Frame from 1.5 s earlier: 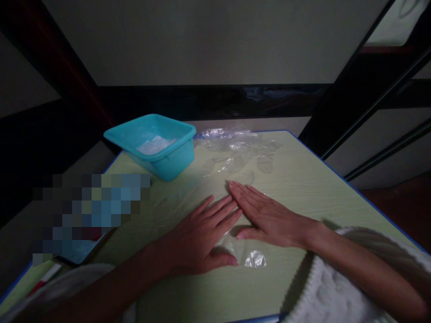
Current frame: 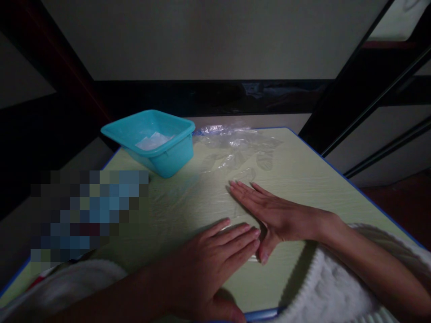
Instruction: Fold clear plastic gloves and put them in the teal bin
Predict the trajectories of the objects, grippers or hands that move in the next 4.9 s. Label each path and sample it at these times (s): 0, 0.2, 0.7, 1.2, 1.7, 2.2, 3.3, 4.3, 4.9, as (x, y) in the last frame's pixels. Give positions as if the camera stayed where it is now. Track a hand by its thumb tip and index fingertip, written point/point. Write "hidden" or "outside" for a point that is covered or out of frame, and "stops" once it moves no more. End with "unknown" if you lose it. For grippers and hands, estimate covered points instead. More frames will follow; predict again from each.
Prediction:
clear plastic glove: (226, 209) (225, 209) (222, 212) (221, 216) (230, 229) (235, 234) (230, 231) (229, 219) (224, 216)
left hand: (250, 317)/(261, 247) (241, 319)/(253, 243) (204, 237)/(209, 195) (210, 218)/(214, 184) (227, 258)/(231, 208) (232, 275)/(241, 217) (216, 220)/(218, 188) (207, 205)/(211, 182) (221, 230)/(226, 204)
right hand: (255, 265)/(229, 190) (254, 262)/(230, 190) (253, 262)/(229, 190) (256, 276)/(225, 196) (241, 231)/(224, 180) (235, 209)/(230, 174) (235, 203)/(229, 173) (235, 197)/(228, 167) (222, 265)/(209, 198)

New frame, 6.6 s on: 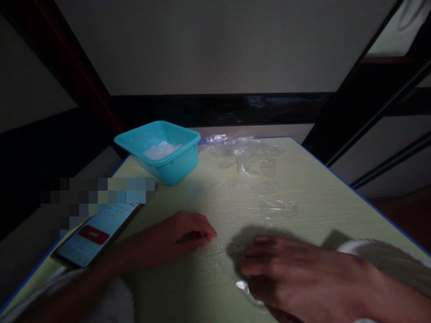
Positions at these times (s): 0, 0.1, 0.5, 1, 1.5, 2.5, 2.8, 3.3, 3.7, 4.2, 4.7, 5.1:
clear plastic glove: (236, 226) (235, 226) (236, 227) (236, 226) (237, 218) (235, 211) (234, 210) (233, 208) stops
left hand: (209, 240)/(213, 246) (209, 239)/(213, 245) (209, 237)/(212, 241) (211, 236)/(214, 240) (210, 237)/(215, 240) (206, 232)/(214, 222) (205, 234)/(213, 221) (189, 232)/(200, 212) (203, 224)/(212, 202) unknown

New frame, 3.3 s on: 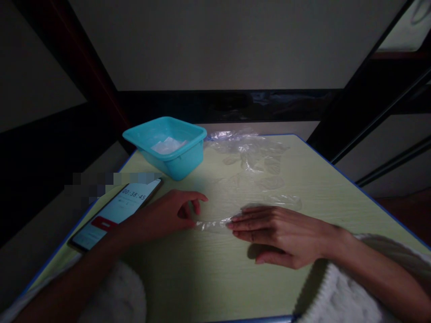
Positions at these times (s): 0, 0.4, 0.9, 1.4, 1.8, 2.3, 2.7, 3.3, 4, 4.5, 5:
clear plastic glove: (239, 202) (240, 201) (240, 200) (239, 199) (240, 199) (249, 213) (251, 215) stops
left hand: (196, 225)/(207, 206) (210, 217)/(218, 196) unknown
right hand: (253, 264)/(232, 237) (257, 283)/(222, 232) (254, 294)/(221, 230) (253, 274)/(228, 216) (255, 280)/(225, 220) (263, 183)/(255, 172) (264, 175)/(258, 175) (265, 204)/(256, 199) (251, 225)/(235, 184) (245, 218)/(232, 182) (261, 195)/(243, 183)

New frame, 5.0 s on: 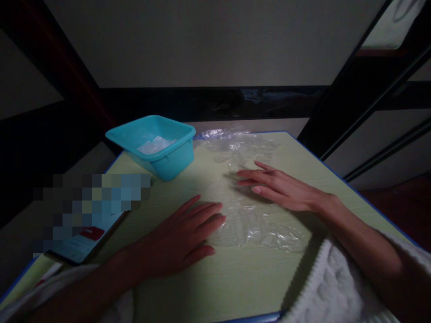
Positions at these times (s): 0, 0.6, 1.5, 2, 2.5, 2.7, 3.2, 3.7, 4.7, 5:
clear plastic glove: (241, 215) (240, 218) (242, 238) (241, 240) (237, 243) stops
left hand: (216, 251)/(225, 223) (218, 259)/(227, 227) outside/(249, 270) (229, 307)/(241, 259) (208, 232)/(221, 218) (202, 212)/(210, 194) (203, 215)/(210, 197) (200, 213)/(210, 196) (205, 228)/(217, 209) (204, 226)/(216, 209)
right hand: (249, 194)/(232, 181) (244, 198)/(232, 194) (234, 205)/(221, 186) (238, 196)/(224, 184) (235, 207)/(220, 185) (237, 212)/(222, 187) (236, 220)/(223, 189) (239, 212)/(225, 183) (282, 300)/(288, 294) (294, 322)/(295, 311)

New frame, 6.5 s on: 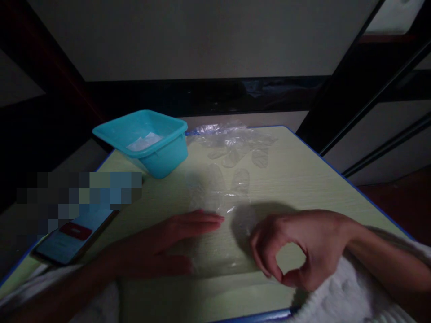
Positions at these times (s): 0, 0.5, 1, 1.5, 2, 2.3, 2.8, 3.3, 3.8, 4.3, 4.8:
clear plastic glove: (226, 229) (227, 219) (225, 215) (221, 222) (220, 226) (220, 229) (219, 232) (222, 212) stops
left hand: (199, 267)/(221, 225) (203, 289)/(228, 240) (195, 245)/(218, 227) (200, 273)/(236, 249) (206, 294)/(249, 270) (207, 302)/(247, 278) (200, 268)/(229, 254) (198, 185)/(223, 194) (187, 184)/(186, 170) (194, 218)/(189, 180) (195, 211)/(190, 179)
right hand: (288, 286)/(297, 286) (275, 257)/(283, 254) (273, 262)/(254, 235) (252, 242)/(243, 235) (258, 243)/(242, 236) (258, 249)/(244, 246) unknown

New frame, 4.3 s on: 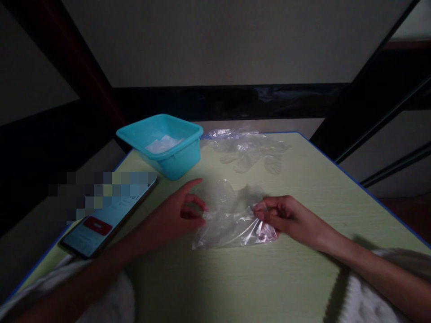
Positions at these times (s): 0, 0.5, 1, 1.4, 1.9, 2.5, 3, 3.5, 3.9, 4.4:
clear plastic glove: (232, 217) (233, 218) (232, 215) (232, 213) (232, 212) (233, 213) (235, 213) (234, 212) (234, 211) (235, 205)
left hand: (207, 221)/(202, 183) (209, 214)/(204, 183) (208, 204)/(205, 180) (205, 201)/(205, 180) (203, 201)/(207, 182) (225, 266)/(234, 213) (227, 269)/(235, 211) (224, 250)/(232, 227) (224, 246)/(233, 228) (213, 223)/(221, 224)
right hand: (251, 217)/(257, 223) (257, 206)/(265, 190) (262, 199)/(265, 181) (260, 196)/(259, 182) (261, 196)/(258, 194) (264, 293)/(235, 221) (279, 280)/(245, 211) (267, 242)/(253, 235) (266, 235)/(259, 236) (272, 212)/(260, 213)

